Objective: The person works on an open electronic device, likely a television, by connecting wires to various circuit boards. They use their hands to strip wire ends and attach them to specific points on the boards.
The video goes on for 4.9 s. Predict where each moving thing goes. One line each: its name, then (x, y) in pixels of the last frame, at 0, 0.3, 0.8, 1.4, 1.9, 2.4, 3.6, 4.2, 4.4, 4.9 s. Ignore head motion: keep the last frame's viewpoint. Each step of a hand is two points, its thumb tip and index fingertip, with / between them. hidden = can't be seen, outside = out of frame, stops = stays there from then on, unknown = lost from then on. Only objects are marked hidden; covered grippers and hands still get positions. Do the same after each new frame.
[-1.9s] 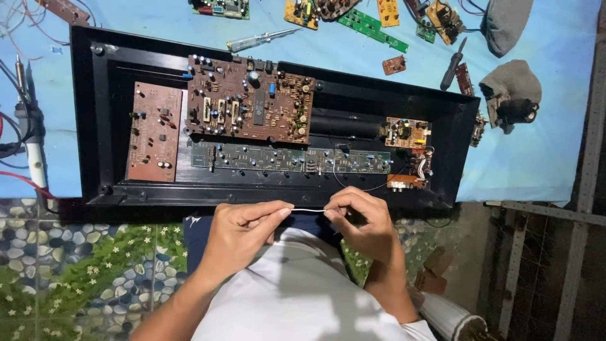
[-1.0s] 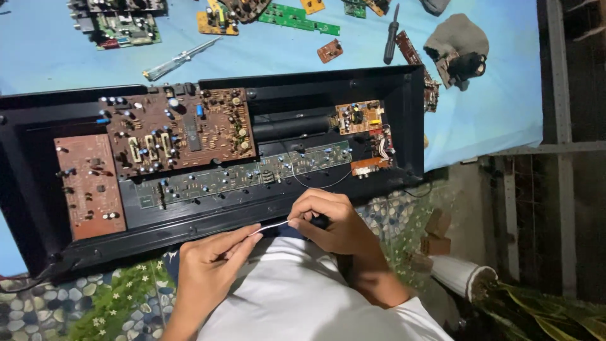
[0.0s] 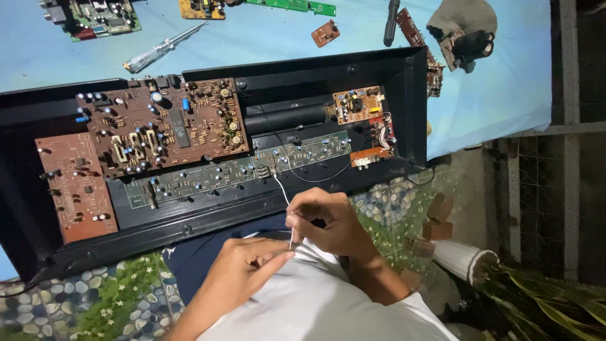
short white wire: (289, 207) (298, 207) (281, 207) (266, 175) (271, 164) (256, 186) (235, 173) (246, 169) (251, 175) (260, 188)
left hand: (286, 260)/(290, 250) (275, 247)/(282, 239) (249, 234)/(254, 214) (224, 194)/(233, 183) (233, 182)/(240, 168) (237, 199)/(250, 183) (210, 197)/(211, 187) (209, 197)/(214, 186) (220, 195)/(219, 184) (236, 204)/(230, 198)
right hand: (292, 224)/(291, 215) (302, 220)/(293, 209) (301, 197)/(302, 191) (301, 165)/(299, 165) (301, 160)/(301, 161) (260, 186)/(260, 182) (240, 174)/(237, 172) (238, 170)/(235, 170) (242, 176)/(241, 177) (249, 189)/(251, 191)

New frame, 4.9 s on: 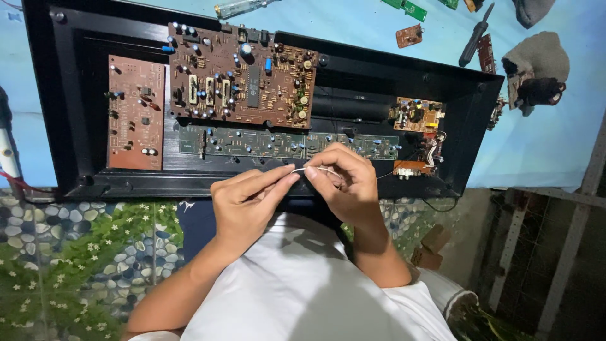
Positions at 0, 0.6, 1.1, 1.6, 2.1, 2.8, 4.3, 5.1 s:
short white wire: (320, 170) (320, 188) (330, 178) (316, 141) (304, 139) (299, 143) stops
left hand: (293, 178)/(292, 171) (286, 190)/(293, 177) (286, 188)/(296, 182) (239, 157)/(242, 145) (264, 156)/(259, 135) (272, 160)/(273, 141) (278, 153)/(282, 136) (272, 146)/(282, 140)
right hand: (306, 167)/(308, 169) (302, 186)/(302, 186) (310, 186)/(309, 184) (312, 140)/(311, 139) (290, 135)/(290, 135) (288, 141)/(288, 140) stops

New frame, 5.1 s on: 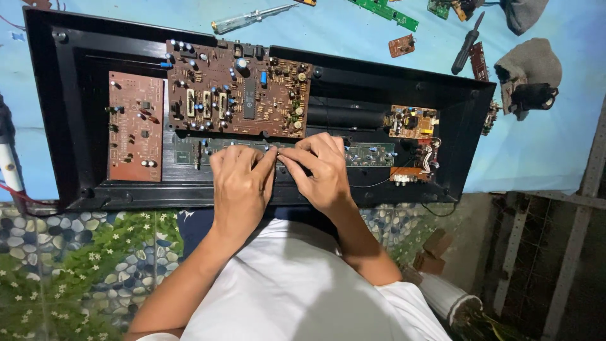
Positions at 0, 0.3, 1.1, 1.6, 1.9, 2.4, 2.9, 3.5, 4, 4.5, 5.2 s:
short white wire: (294, 159) (295, 160) (301, 164) (302, 165) (304, 166) (302, 168) (300, 175) (294, 166) (295, 167) stops
left hand: (269, 159)/(278, 152) (269, 158)/(277, 155) (283, 157)/(286, 156) (266, 160)/(273, 155) (266, 161)/(274, 155) (290, 167)/(293, 155) (296, 176)/(297, 174) (279, 170)/(285, 170) (286, 169)/(290, 169) stops
right hand: (282, 155)/(280, 154) (281, 156)/(280, 149) (283, 160)/(280, 140) (283, 167)/(284, 149) (308, 179)/(314, 172) (310, 182)/(313, 183) (308, 174)/(306, 169) (348, 165)/(351, 161) (339, 164)/(339, 161) (340, 164)/(340, 161) (325, 157)/(325, 152)

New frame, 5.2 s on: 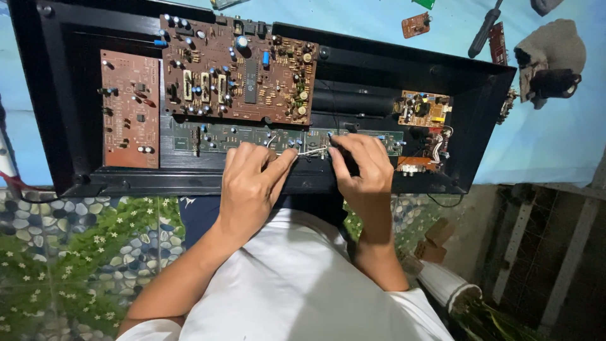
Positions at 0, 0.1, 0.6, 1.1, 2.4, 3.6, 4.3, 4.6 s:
short white wire: (303, 153) (302, 153) (299, 152) (297, 148) (299, 142) stops
left hand: (292, 156)/(297, 155) (290, 157)/(294, 155) (287, 155)/(292, 153) (268, 146)/(271, 139) (273, 142)/(276, 139) (276, 140)/(279, 139) (269, 137)/(272, 137) (268, 138)/(273, 137)

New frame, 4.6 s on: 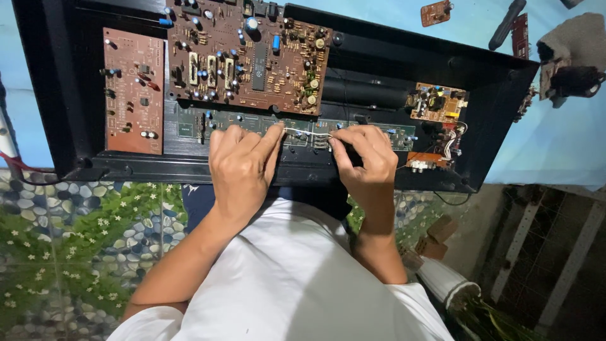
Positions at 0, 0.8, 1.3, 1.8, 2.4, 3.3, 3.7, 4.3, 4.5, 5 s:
short white wire: (307, 133) (307, 107) (306, 110) (299, 132) (312, 153) (314, 136) (314, 150) (326, 143) (323, 146) (317, 154)
left hand: (277, 128)/(282, 126) (275, 141)/(275, 134) (262, 139)/(262, 133) (264, 139)/(263, 132) (279, 144)/(281, 138) (281, 148)/(276, 135) (281, 145)/(282, 139) (289, 163)/(282, 143) (287, 161)/(279, 143) (281, 159)/(285, 153)
right hand: (332, 136)/(330, 134) (338, 138)/(338, 132) (335, 133)/(337, 126) (328, 136)/(329, 134) (341, 140)/(340, 139) (340, 146)/(344, 145) (336, 162)/(341, 162) (341, 175)/(344, 169) (337, 178)/(343, 170) (341, 174)/(340, 182)

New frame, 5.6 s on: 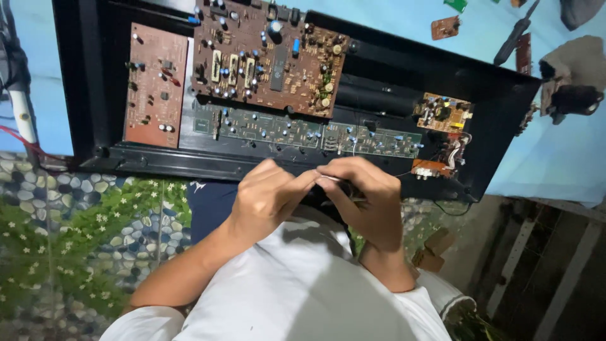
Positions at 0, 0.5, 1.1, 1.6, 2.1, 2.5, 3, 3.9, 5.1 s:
short white wire: (329, 178) (341, 176) (306, 181) (308, 179) (297, 197) (307, 201) (302, 165) (305, 99) hidden
left hand: (308, 174)/(321, 176) (306, 180)/(313, 175) (292, 183)/(296, 181) (299, 188)/(306, 174) (289, 205)/(292, 194) (272, 211)/(281, 198) (234, 188)/(240, 177) (252, 115)/(243, 91) (251, 116)/(245, 92)
right hand: (317, 182)/(319, 172) (328, 177)/(330, 174) (313, 190)/(317, 191) (316, 188)/(316, 186) (307, 200)/(305, 200) (317, 201)/(315, 201) (318, 173)/(315, 170) (312, 100)/(308, 96) (310, 100)/(305, 95)

